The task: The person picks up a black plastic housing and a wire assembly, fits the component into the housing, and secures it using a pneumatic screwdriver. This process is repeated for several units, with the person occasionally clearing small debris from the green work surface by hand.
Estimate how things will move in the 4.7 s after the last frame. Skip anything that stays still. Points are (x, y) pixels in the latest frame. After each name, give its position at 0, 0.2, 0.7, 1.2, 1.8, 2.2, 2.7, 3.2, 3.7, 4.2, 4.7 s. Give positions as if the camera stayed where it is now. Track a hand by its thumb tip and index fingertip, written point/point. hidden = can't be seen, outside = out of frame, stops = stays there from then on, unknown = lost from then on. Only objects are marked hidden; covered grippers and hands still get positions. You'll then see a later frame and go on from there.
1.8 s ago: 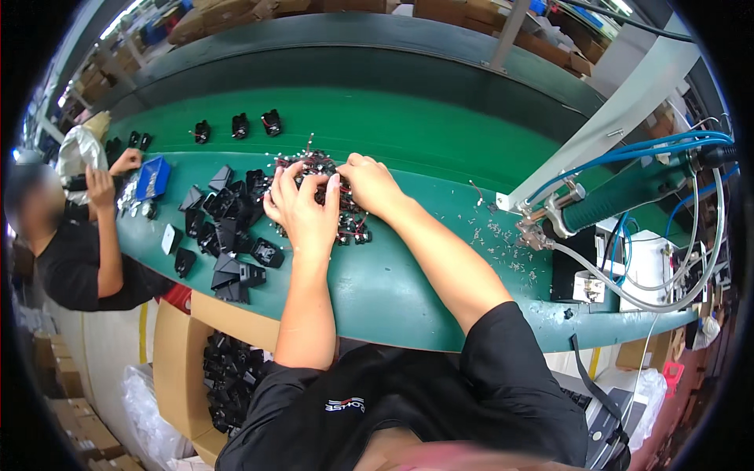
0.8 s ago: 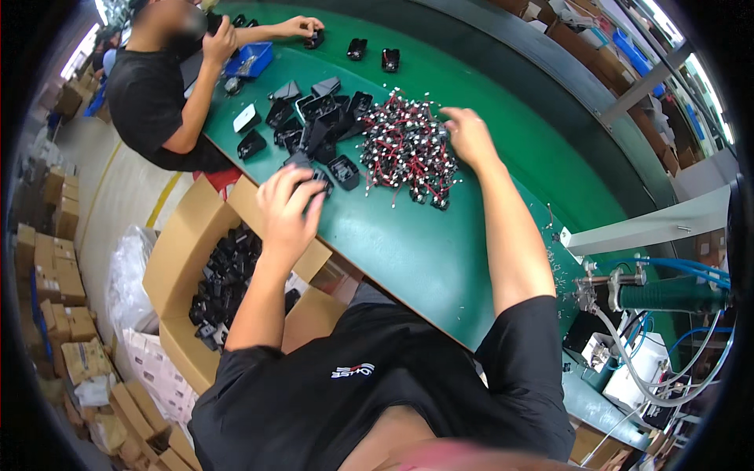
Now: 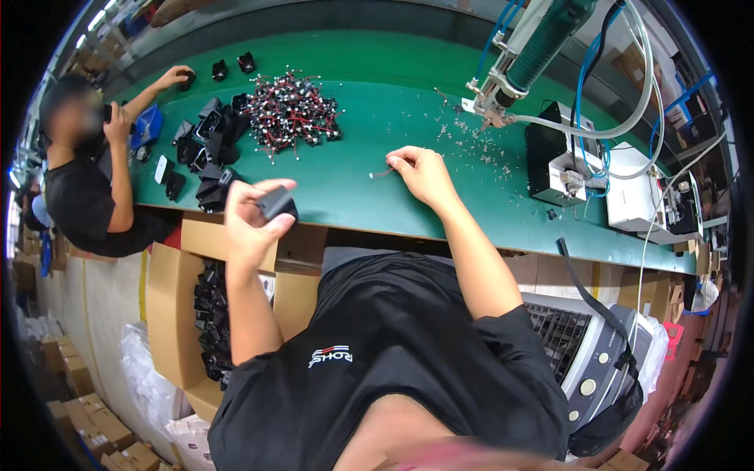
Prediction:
green pneumatic screwdriver: (540, 49) (540, 49) (540, 49) (540, 49) (540, 49) (540, 49) (540, 49) (534, 46) (515, 64) (515, 76) (514, 74)
black plastic housing: (278, 205) (296, 242) (334, 210) (372, 206) (404, 203) (418, 201) (422, 158) stops
small wired component: (388, 168) (403, 154) (402, 156) (407, 200) (401, 215) (416, 208) (418, 165) (415, 166) hidden hidden hidden
left hand: (291, 217)/(265, 191) (274, 227)/(295, 213) (345, 226)/(334, 189) (393, 226)/(368, 176) (409, 232)/(402, 175) (418, 219)/(423, 174) (425, 186)/(427, 139) (422, 186)/(413, 161) stops
right hand: (393, 160)/(391, 157) (415, 155)/(415, 139) (397, 159)/(403, 153) (416, 207)/(413, 198) (411, 221)/(411, 213) (426, 218)/(425, 194) (496, 147)/(520, 110) (587, 50)/(543, 36) (569, 109)/(475, 55) (566, 125)/(477, 66) (563, 120)/(474, 64)

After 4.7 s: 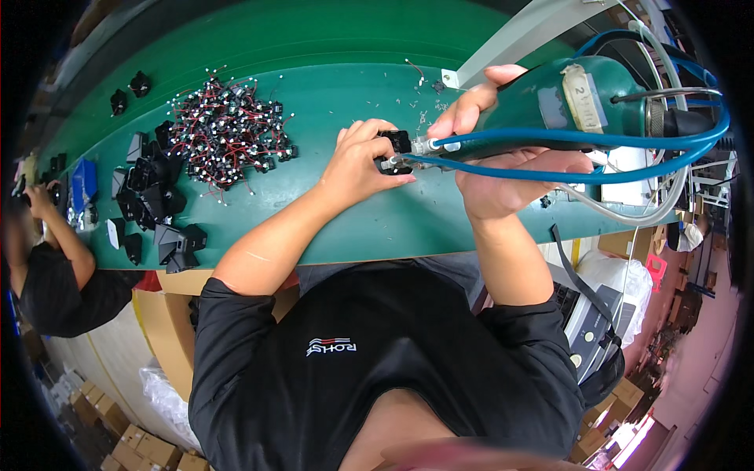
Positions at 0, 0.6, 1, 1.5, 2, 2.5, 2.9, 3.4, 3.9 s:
green pneumatic screwdriver: (551, 111) (597, 104) (532, 95) (527, 100) (659, 99) (622, 97) stops
black plastic housing: (395, 152) (398, 155) (399, 161) (398, 163) (370, 107) (254, 34) stops
black plastic housing: (193, 237) (193, 237) (193, 237) (193, 237) (193, 237) (193, 237) (193, 237) (202, 233) (283, 205)
small wired component: hidden hidden hidden hidden hidden hidden (303, 143) (355, 162) (353, 170)
left hand: (406, 181)/(387, 163) (407, 182)/(398, 151) (407, 185)/(406, 136) (409, 185)/(405, 135) (384, 130)/(377, 82) (281, 38)/outside (186, 254)/(166, 245) (211, 250)/(194, 242) (256, 231)/(267, 212)
right hand: (602, 194)/(479, 62) (653, 191)/(538, 30) (596, 172)/(463, 50) (571, 172)/(451, 65) (718, 215)/(638, 21) (558, 179)/(615, 118) (298, 155)/(298, 128) (356, 167)/(349, 147) (350, 169)/(352, 166)

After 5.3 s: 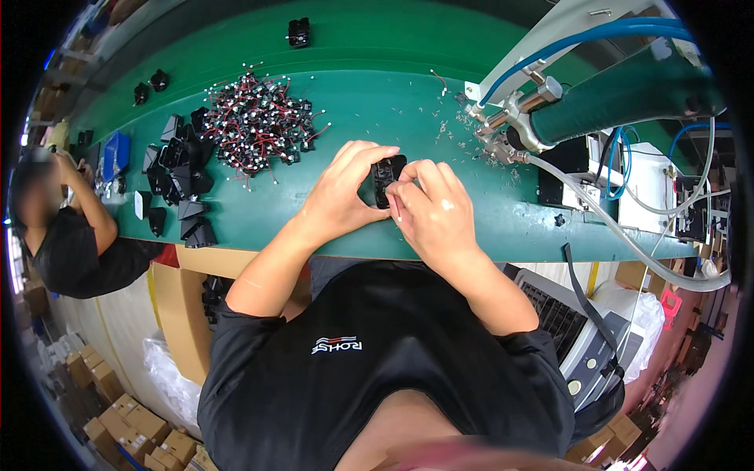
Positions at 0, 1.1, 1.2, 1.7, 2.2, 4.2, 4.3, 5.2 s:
black plastic housing: (388, 180) (370, 175) (368, 179) (361, 177) (369, 182) (390, 198) (390, 197) (387, 176)
small wired component: (389, 192) (402, 186) (409, 186) (410, 189) (412, 183) (391, 201) (391, 201) (386, 187)
left hand: (388, 207)/(397, 150) (378, 197)/(375, 141) (383, 206)/(375, 149) (390, 210)/(381, 182) (401, 197)/(399, 182) (398, 222)/(407, 160) (398, 221)/(406, 160) (398, 201)/(391, 175)
right hand: (400, 200)/(400, 194) (410, 197)/(413, 185) (414, 192)/(419, 179) (415, 195)/(415, 191) (416, 191)/(416, 185) (400, 211)/(395, 205) (400, 210)/(396, 204) (520, 196)/(584, 182)

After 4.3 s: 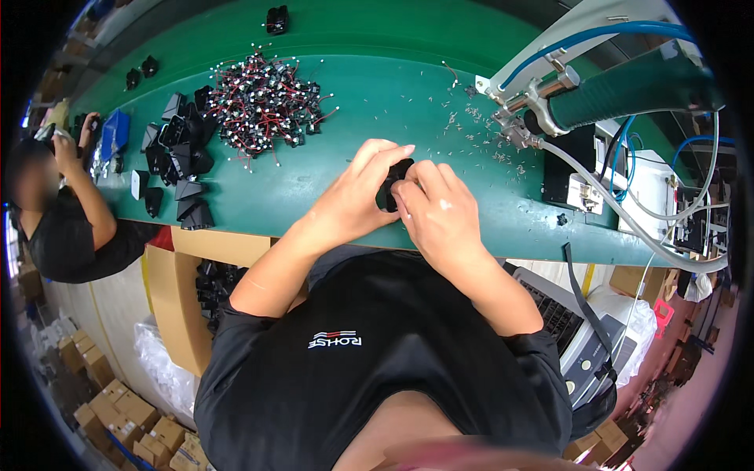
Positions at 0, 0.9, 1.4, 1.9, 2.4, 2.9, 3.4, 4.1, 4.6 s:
green pneumatic screwdriver: (613, 93) (613, 93) (606, 107) (541, 121) (523, 122) (561, 97) (555, 102) (518, 116) (688, 125)
black plastic housing: (396, 185) (393, 165) (396, 166) (396, 166) (397, 167) (400, 169) (401, 169) (399, 171) (379, 87)
left hand: (402, 210)/(414, 148) (402, 190)/(397, 163) (405, 195)/(394, 172) (406, 193)/(396, 174) (406, 192)/(395, 176) (406, 194)/(405, 143) (409, 195)/(406, 143) (406, 195)/(405, 147) (382, 106)/(375, 58)
right hand: (405, 199)/(402, 192) (531, 189)/(595, 179) (666, 166)/(551, 40) (572, 196)/(459, 75) (534, 184)/(444, 91) (608, 168)/(486, 44) (608, 179)/(469, 44) (549, 186)/(448, 87) unknown

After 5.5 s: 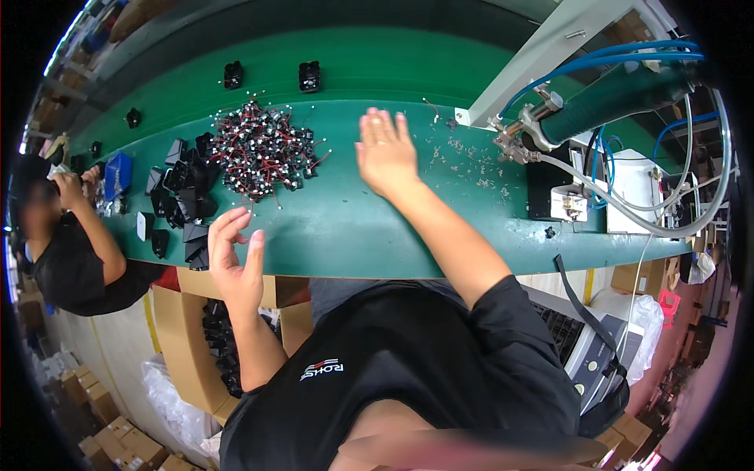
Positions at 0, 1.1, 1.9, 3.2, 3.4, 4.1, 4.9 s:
black plastic housing: (198, 254) (198, 254) (198, 254) (204, 260) (207, 270) (302, 220) (371, 212)
small wired component: hidden hidden hidden hidden (312, 168) (357, 190) (396, 208)
small metal debris: (469, 162) (482, 180) (491, 178) stops
left hand: (258, 233)/(247, 217) (264, 250)/(258, 237) (279, 254)/(275, 239) (230, 242)/(186, 255) (230, 257)/(191, 264) (343, 230)/(304, 182) (381, 231)/(367, 174)
right hand: (359, 146)/(366, 119) (391, 193)/(420, 157) (342, 181)/(361, 137) (333, 188)/(328, 172) (319, 176)/(312, 161) (362, 193)/(357, 185) (402, 214)/(404, 207)

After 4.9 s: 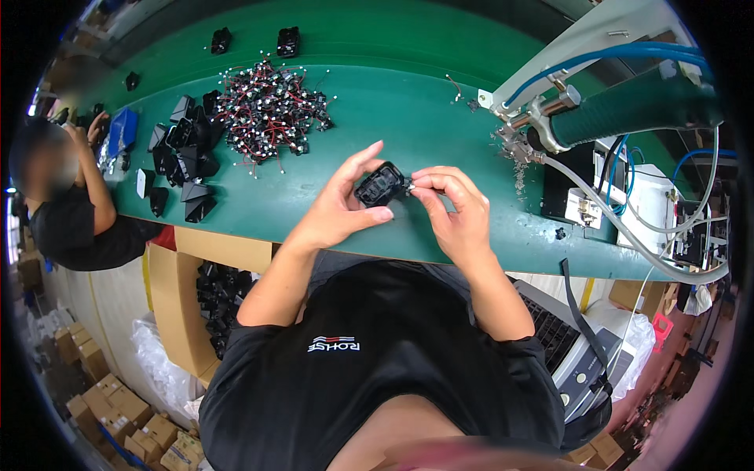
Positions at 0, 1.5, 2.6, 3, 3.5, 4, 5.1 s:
green pneumatic screwdriver: (613, 112) (613, 112) (617, 124) (577, 124) (587, 131) (596, 136) (562, 141)
black plastic housing: (381, 185) (392, 182) (412, 176) (406, 177) stops
small wired component: (408, 185) (391, 193) (412, 186) hidden hidden hidden hidden
left hand: (388, 207)/(380, 145) (395, 206)/(398, 152) (414, 204)/(404, 182) (417, 206)/(408, 182) (421, 203)/(410, 182) stops
right hand: (413, 192)/(415, 185) (397, 199)/(398, 192) (676, 140)/(635, 60) (641, 227)/(519, 62) (646, 191)/(536, 62) (654, 209)/(526, 70) (613, 202)/(506, 88)

